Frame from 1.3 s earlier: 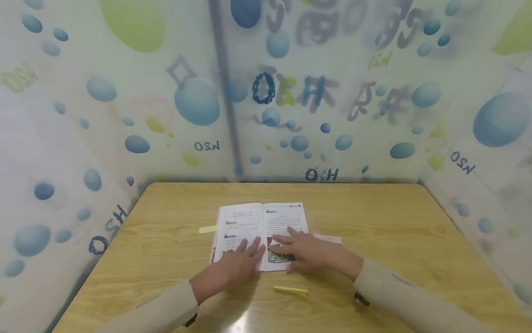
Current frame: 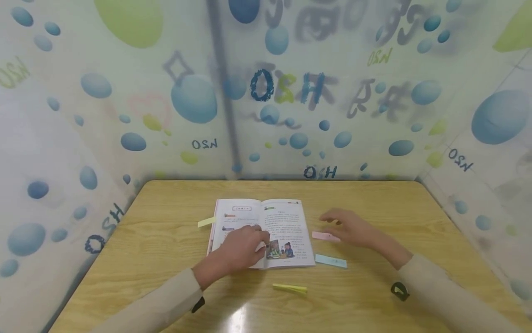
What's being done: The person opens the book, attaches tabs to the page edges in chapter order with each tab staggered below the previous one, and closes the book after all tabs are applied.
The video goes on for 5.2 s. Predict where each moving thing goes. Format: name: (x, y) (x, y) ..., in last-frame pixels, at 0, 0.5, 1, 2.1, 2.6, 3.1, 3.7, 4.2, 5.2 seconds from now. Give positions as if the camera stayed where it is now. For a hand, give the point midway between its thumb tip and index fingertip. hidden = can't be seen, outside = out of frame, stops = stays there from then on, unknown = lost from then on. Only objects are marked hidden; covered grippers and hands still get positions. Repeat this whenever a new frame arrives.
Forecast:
pink sticky tab pad: (326, 237) (326, 237) (326, 236) (326, 233) (321, 232) (317, 230) (308, 229) (296, 233) (284, 236)
left hand: (262, 248) (268, 248) (267, 247) (262, 239) (264, 242) (265, 242) (265, 240) (267, 238) (274, 239)
right hand: (317, 226) (327, 234) (326, 239) (326, 235) (320, 235) (315, 233) (307, 232) (294, 235) (285, 238)

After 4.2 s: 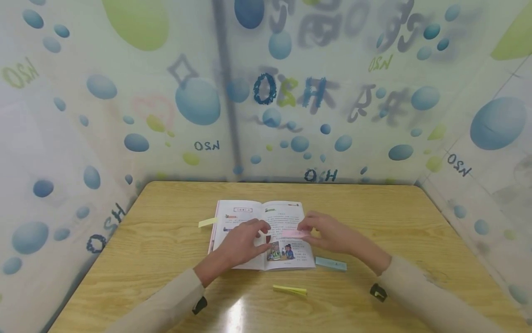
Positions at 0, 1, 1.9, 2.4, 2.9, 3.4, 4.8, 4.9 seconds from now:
pink sticky tab pad: (297, 234) (285, 237) (286, 237) (285, 238) (283, 237) (282, 237) (279, 241) (276, 242)
left hand: (268, 239) (275, 241) (275, 241) (275, 241) (280, 240) (280, 240) (269, 245) (267, 246)
right hand: (295, 236) (286, 239) (286, 240) (291, 240) (285, 235) (281, 235) (299, 228) (304, 226)

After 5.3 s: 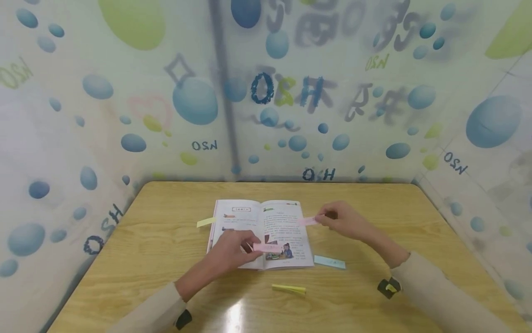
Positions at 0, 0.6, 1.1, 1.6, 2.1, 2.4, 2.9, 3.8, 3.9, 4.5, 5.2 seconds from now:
pink sticky tab pad: (268, 248) (264, 265) (260, 274) stops
single pink sticky tab: (309, 221) (315, 221) (315, 223) (315, 226) (312, 229) (303, 233) (301, 233) (311, 218) (311, 218) (309, 221) (309, 225)
left hand: (257, 251) (252, 267) (249, 276) (250, 273) (254, 252) (274, 239) (284, 236) (277, 247) stops
right hand: (312, 222) (318, 222) (319, 224) (319, 226) (315, 230) (307, 234) (305, 235) (315, 219) (315, 219) (313, 220) (313, 225)

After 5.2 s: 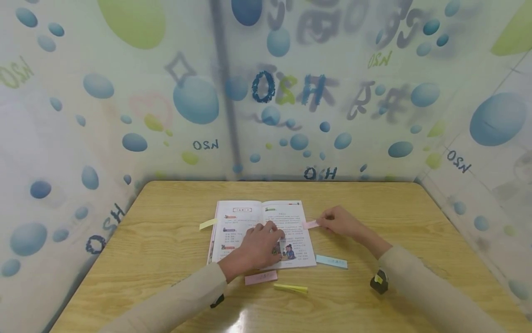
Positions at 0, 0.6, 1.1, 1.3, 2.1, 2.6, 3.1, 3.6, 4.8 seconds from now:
left hand: (279, 247) (278, 247) (284, 238) (288, 235) (296, 229) (294, 229) (294, 229) (294, 230) (266, 245)
right hand: (314, 224) (315, 226) (315, 226) (314, 226) (314, 228) (315, 229) (315, 230) (316, 231) (300, 241)

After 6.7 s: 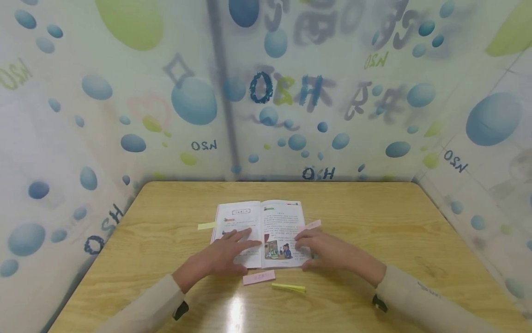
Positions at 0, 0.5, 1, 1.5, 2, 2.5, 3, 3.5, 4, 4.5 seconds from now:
left hand: (248, 257) (242, 259) (237, 261) stops
right hand: (295, 259) (297, 256) (299, 255) (300, 260) (295, 264) (295, 262) (295, 263) (297, 258) (294, 246) (294, 254)

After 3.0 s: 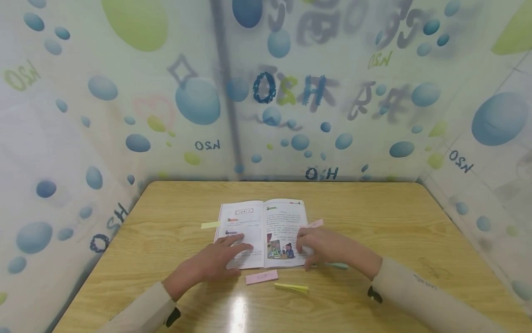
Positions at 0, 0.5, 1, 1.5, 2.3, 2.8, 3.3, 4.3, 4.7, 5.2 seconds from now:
right hand: (297, 263) (300, 258) (297, 246) (297, 254) (292, 252) (292, 241) (286, 240) (301, 235) (303, 243) (303, 248)

